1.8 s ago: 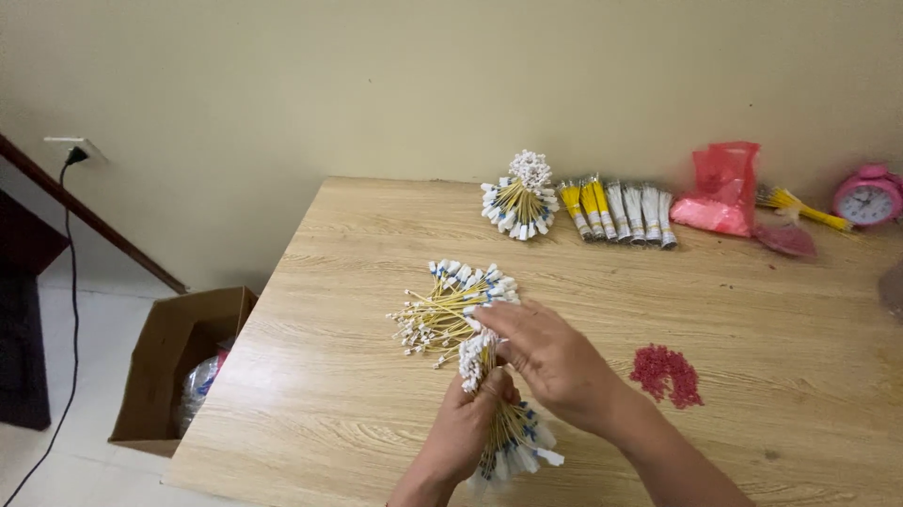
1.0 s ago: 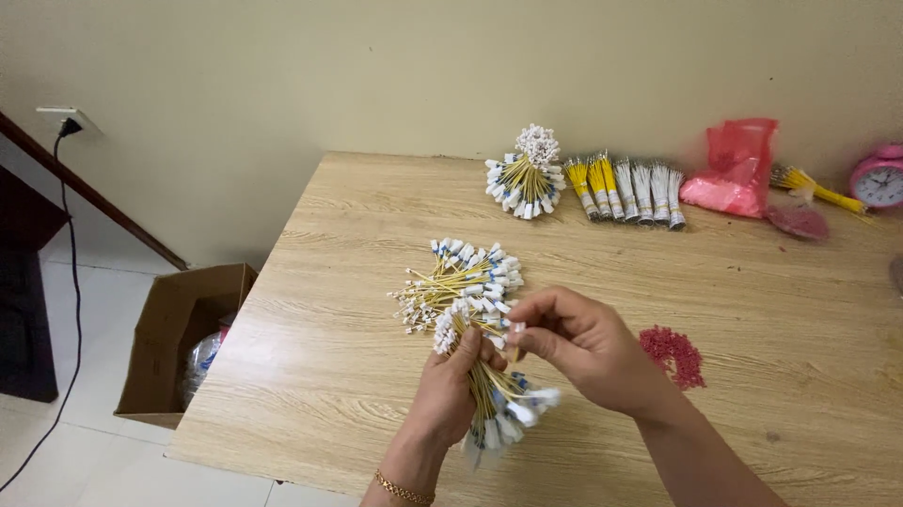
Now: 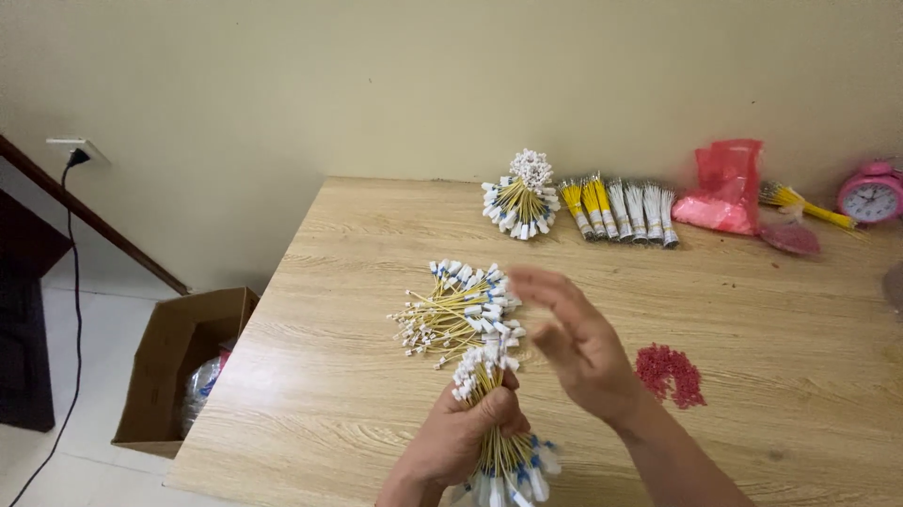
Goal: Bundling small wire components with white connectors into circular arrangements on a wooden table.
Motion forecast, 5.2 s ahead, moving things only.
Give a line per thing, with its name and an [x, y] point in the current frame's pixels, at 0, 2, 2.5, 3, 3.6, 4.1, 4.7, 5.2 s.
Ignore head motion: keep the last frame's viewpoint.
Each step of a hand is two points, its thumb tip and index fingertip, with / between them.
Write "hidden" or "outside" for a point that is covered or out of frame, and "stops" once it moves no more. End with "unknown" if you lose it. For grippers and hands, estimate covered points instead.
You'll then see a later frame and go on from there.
large bundle of yellow wires with white connectors: [498, 430] hidden hidden [420, 428] [428, 407] [466, 398] [469, 412] [497, 415]
small bunch of yellow connector wires: hidden [483, 250] [565, 310] [569, 325] [552, 365] [536, 383] [557, 352] [538, 382]
right hand: [529, 336]/[504, 295] [477, 244]/[478, 255] [555, 293]/[554, 296] [556, 295]/[552, 298] [538, 341]/[520, 347] [514, 380]/[506, 368] [553, 319]/[533, 322] [525, 348]/[506, 334]

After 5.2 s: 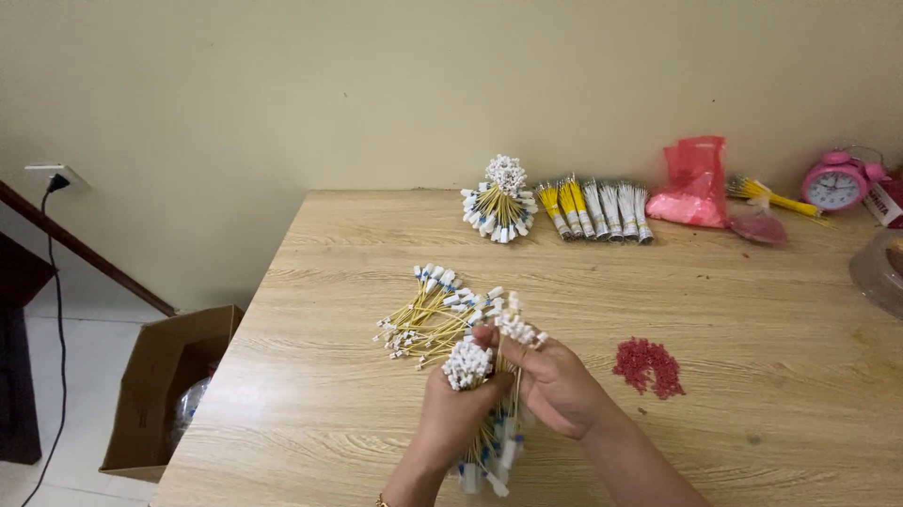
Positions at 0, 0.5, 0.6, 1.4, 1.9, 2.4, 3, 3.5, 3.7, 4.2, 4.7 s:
large bundle of yellow wires with white connectors: [477, 413] [475, 413] [476, 412] [490, 419] [486, 422] [454, 390] [437, 394] [435, 400] [464, 401] [480, 407] [450, 384]
small bunch of yellow connector wires: [514, 377] [507, 361] [508, 361] [509, 366] [516, 366] [517, 354] [505, 360] [497, 374] [493, 371] hidden hidden
left hand: [508, 376]/[502, 366] [505, 360]/[502, 341] [506, 363]/[507, 354] [508, 380]/[510, 385] [509, 381]/[508, 365] [481, 343]/[466, 366] [461, 343]/[455, 361] [458, 345]/[450, 364] [490, 374]/[484, 353] [486, 384]/[488, 367] [445, 335]/[454, 344]
right hand: [500, 344]/[481, 332] [507, 338]/[489, 328] [507, 339]/[489, 327] [500, 335]/[511, 293] [511, 333]/[487, 345] [490, 356]/[488, 361] [486, 364]/[475, 366] [485, 362]/[473, 359] [477, 350]/[467, 337] [477, 368]/[468, 324] [473, 378]/[471, 349]

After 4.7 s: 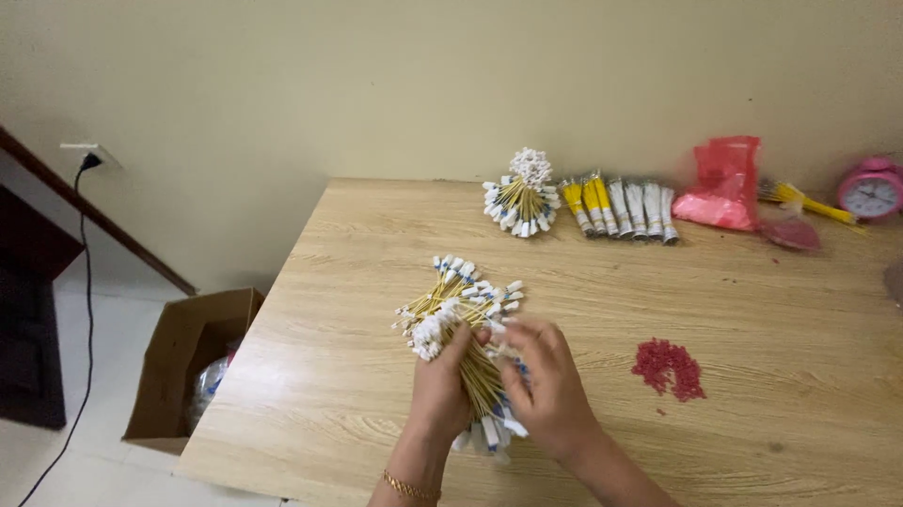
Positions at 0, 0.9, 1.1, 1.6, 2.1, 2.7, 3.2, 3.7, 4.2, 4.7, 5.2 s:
large bundle of yellow wires with white connectors: [473, 373] [475, 389] [478, 389] [483, 395] [498, 405] [492, 419] [452, 430] [382, 449] [403, 445] [426, 446] [430, 454]
small bunch of yellow connector wires: hidden hidden hidden hidden hidden hidden hidden hidden [480, 314] [553, 296] [568, 325]
left hand: [469, 325]/[477, 334] [455, 331]/[491, 339] [455, 331]/[495, 338] [458, 335]/[505, 348] [505, 378]/[513, 364] [504, 375]/[509, 371] [456, 392]/[461, 382] [363, 410]/[377, 405] [388, 402]/[400, 399] [416, 415]/[428, 410] [423, 424]/[436, 421]
right hand: [496, 369]/[496, 339] [472, 375]/[479, 372] [478, 371]/[483, 371] [475, 363]/[473, 358] [484, 354]/[494, 348] [478, 361]/[449, 326] [499, 332]/[486, 304] [446, 352]/[450, 308] [465, 315]/[472, 319] [544, 293]/[535, 294] [560, 307]/[553, 304]

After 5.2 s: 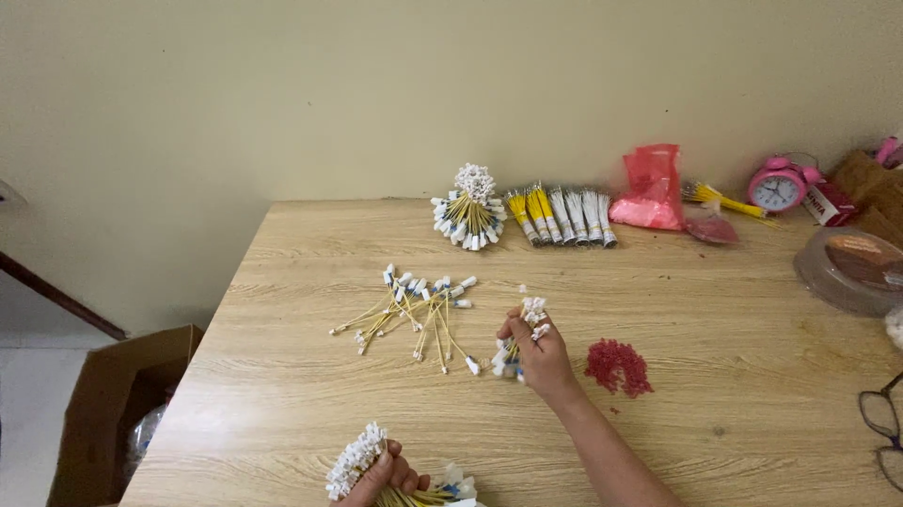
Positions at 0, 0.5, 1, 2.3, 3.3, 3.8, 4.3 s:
large bundle of yellow wires with white connectors: [395, 487] [403, 486] [405, 487] [433, 463] [442, 449] [440, 459] [444, 479]
small bunch of yellow connector wires: [523, 337] [526, 347] [522, 357] [495, 389] [478, 416] [474, 421] hidden
left hand: [386, 456]/[399, 451] [396, 454]/[409, 447] [399, 451]/[414, 443] [458, 422]/[453, 444] [458, 421]/[456, 399] [458, 420]/[454, 404] [445, 420]/[448, 397]
right hand: [515, 320]/[508, 317] [518, 323]/[511, 311] [513, 327]/[507, 319] [460, 395]/[457, 408] [455, 380]/[441, 375] [448, 404]/[436, 363] [410, 435]/[385, 392]

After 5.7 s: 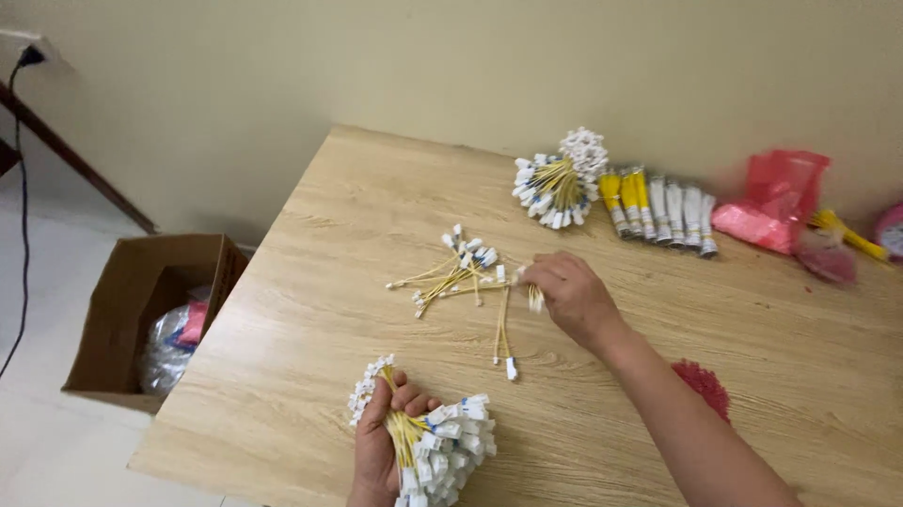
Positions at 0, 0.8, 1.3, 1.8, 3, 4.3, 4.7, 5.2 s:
small bunch of yellow connector wires: [533, 287] [582, 375] [566, 329] [547, 360] [541, 329] [578, 373] [621, 333] [612, 352]
right hand: [549, 294]/[524, 281] [562, 378]/[586, 381] [561, 332]/[559, 343] [536, 373]/[543, 389] [525, 323]/[531, 340] [566, 379]/[562, 376] [613, 328]/[602, 323] [611, 326]/[596, 325]

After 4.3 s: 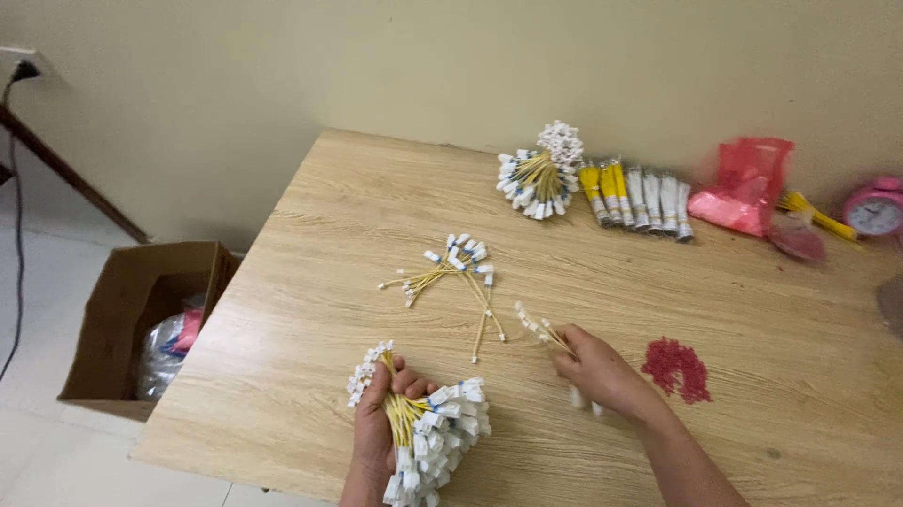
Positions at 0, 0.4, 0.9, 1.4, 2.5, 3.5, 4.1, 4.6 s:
large bundle of yellow wires with white connectors: [409, 414] [408, 415] [409, 410] [498, 417] [487, 445] [409, 420] stops
small bunch of yellow connector wires: [560, 349] [600, 310] [591, 328] [545, 377] hidden hidden hidden hidden
loose pile of yellow connector wires: [449, 270] [449, 270] [449, 270] [449, 270] [449, 270] [462, 277] [466, 284] [476, 278]
left hand: [380, 364]/[399, 363] [381, 363]/[399, 363] [382, 364]/[402, 363] [518, 378]/[507, 338] [501, 406]/[492, 369] [379, 366]/[396, 367] stops
right hand: [549, 355]/[546, 354] [592, 306]/[582, 302] [590, 303]/[576, 304] [524, 347]/[493, 337] [504, 433]/[480, 339] [477, 310]/[482, 305] [482, 287]/[457, 266] [497, 279]/[503, 281]

